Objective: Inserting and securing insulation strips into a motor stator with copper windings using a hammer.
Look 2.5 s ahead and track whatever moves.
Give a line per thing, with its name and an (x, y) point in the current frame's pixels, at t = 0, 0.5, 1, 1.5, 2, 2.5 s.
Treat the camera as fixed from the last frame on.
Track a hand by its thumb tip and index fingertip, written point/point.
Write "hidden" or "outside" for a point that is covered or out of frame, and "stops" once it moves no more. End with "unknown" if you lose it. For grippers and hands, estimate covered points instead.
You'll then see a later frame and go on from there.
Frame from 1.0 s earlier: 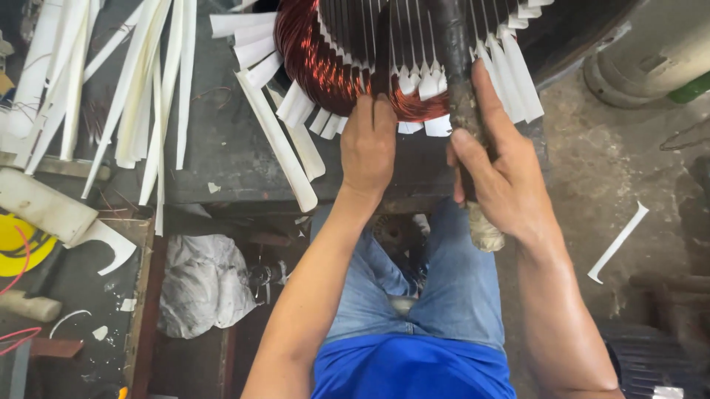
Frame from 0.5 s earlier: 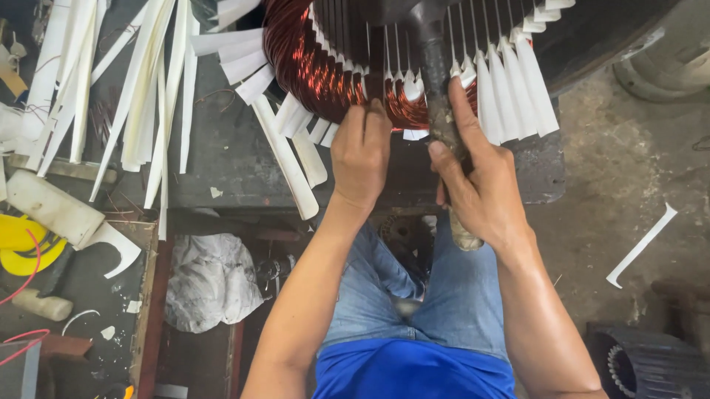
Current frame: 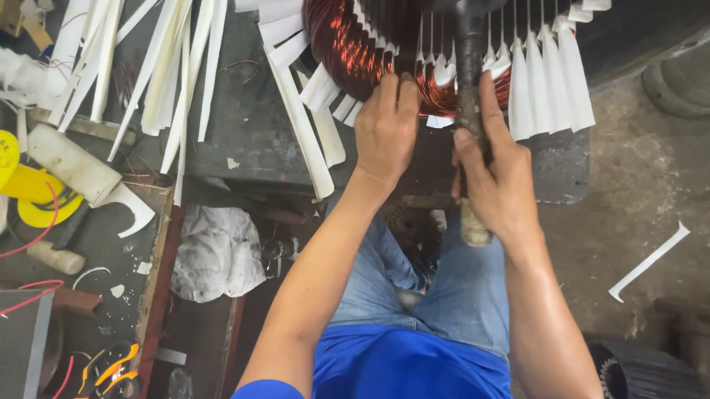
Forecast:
hammer with tape-wrapped wooden handle: (468, 98) (510, 88) (473, 87) (506, 83) (512, 82) (495, 96)
flat dark tamping tool: (407, 47) (422, 51) (417, 49) (430, 48) (441, 55) (433, 60)
left hand: (404, 77)/(406, 80) (417, 80)/(422, 86) (411, 83)/(417, 88) (429, 78)/(430, 99) (444, 85)/(441, 100) (437, 88)/(436, 97)
right hand: (458, 134)/(483, 75) (500, 116)/(536, 47) (465, 122)/(488, 64) (493, 120)/(526, 51) (503, 121)/(535, 55) (490, 123)/(510, 64)

